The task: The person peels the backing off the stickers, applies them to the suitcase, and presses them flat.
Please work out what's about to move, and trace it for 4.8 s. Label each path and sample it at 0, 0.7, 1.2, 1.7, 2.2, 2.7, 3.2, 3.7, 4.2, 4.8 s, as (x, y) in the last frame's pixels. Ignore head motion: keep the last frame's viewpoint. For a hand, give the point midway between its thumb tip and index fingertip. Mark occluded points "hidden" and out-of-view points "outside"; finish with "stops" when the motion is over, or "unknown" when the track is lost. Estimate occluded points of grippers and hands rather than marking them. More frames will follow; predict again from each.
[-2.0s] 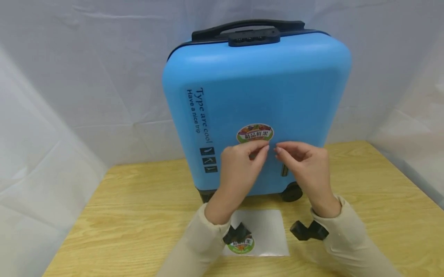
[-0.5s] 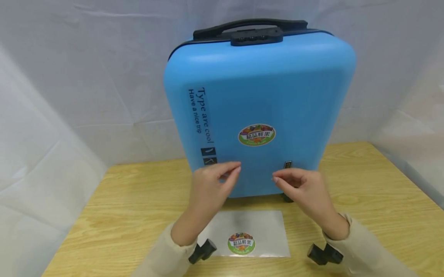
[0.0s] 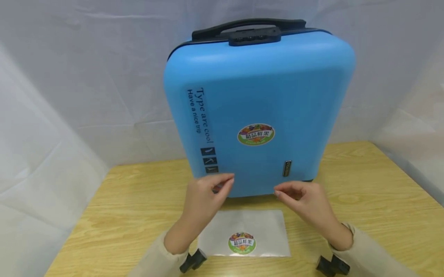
oval fruit sticker: (241, 244) (241, 244) (241, 244) (241, 244) (241, 244) (241, 244) (244, 248) (244, 244) (246, 231) (252, 229)
glossy white backing sheet: (243, 230) (243, 230) (243, 230) (243, 230) (243, 230) (243, 230) (245, 234) (250, 230) (248, 218) (250, 217)
left hand: (228, 178) (221, 194) (215, 201) (214, 203) (218, 208) (226, 212) (235, 222) (242, 236) (241, 234) (243, 232)
right hand: (267, 190) (266, 203) (263, 214) (266, 229) (275, 242) (272, 243) (272, 237) (274, 231) (275, 218) (275, 220)

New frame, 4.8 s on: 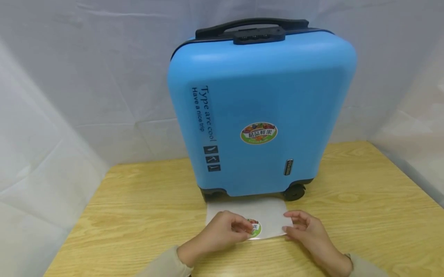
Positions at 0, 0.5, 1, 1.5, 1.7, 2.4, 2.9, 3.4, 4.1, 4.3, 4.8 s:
glossy white backing sheet: (251, 215) (252, 215) (254, 214) (257, 216) (257, 216) (258, 216) (257, 215) (258, 216) stops
left hand: (244, 231) (247, 230) (249, 228) (255, 228) (255, 228) (254, 227) (255, 228) stops
right hand: (276, 219) (280, 213) (275, 214) (274, 212) (271, 215) (260, 229) stops

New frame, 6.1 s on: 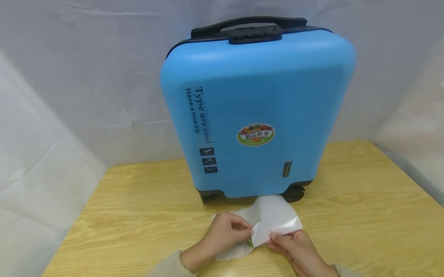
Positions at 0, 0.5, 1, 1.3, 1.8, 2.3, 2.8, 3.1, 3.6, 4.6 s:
oval fruit sticker: (254, 234) (251, 233) (245, 232) (244, 232) (241, 230) (236, 229) (233, 224) (235, 222) (242, 218) (257, 210)
glossy white backing sheet: (259, 221) (259, 224) (258, 226) (257, 227) (257, 227) (256, 228) (254, 232) (247, 239) (239, 241) (233, 240)
left hand: (247, 228) (240, 227) (233, 225) (231, 223) (228, 222) (221, 220) (217, 215) (219, 214) (227, 210) (241, 204)
right hand: (263, 228) (263, 229) (264, 230) (264, 230) (264, 230) (263, 231) (263, 230) (260, 234) (261, 237) (262, 207)

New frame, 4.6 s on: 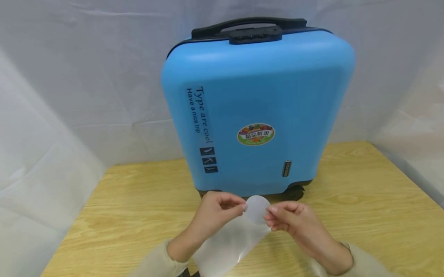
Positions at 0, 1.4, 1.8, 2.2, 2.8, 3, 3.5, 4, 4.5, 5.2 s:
oval fruit sticker: (257, 209) (261, 195) (259, 194) (260, 194) (260, 193) (259, 192) (261, 183) (260, 174) (259, 167) (257, 162)
left hand: (241, 203) (254, 206) (241, 197) (235, 189) (238, 192) (238, 190) (238, 187) (238, 180) (237, 172) (237, 168)
right hand: (262, 206) (260, 199) (264, 200) (267, 200) (267, 197) (267, 195) (268, 184) (268, 175) (267, 168) (266, 163)

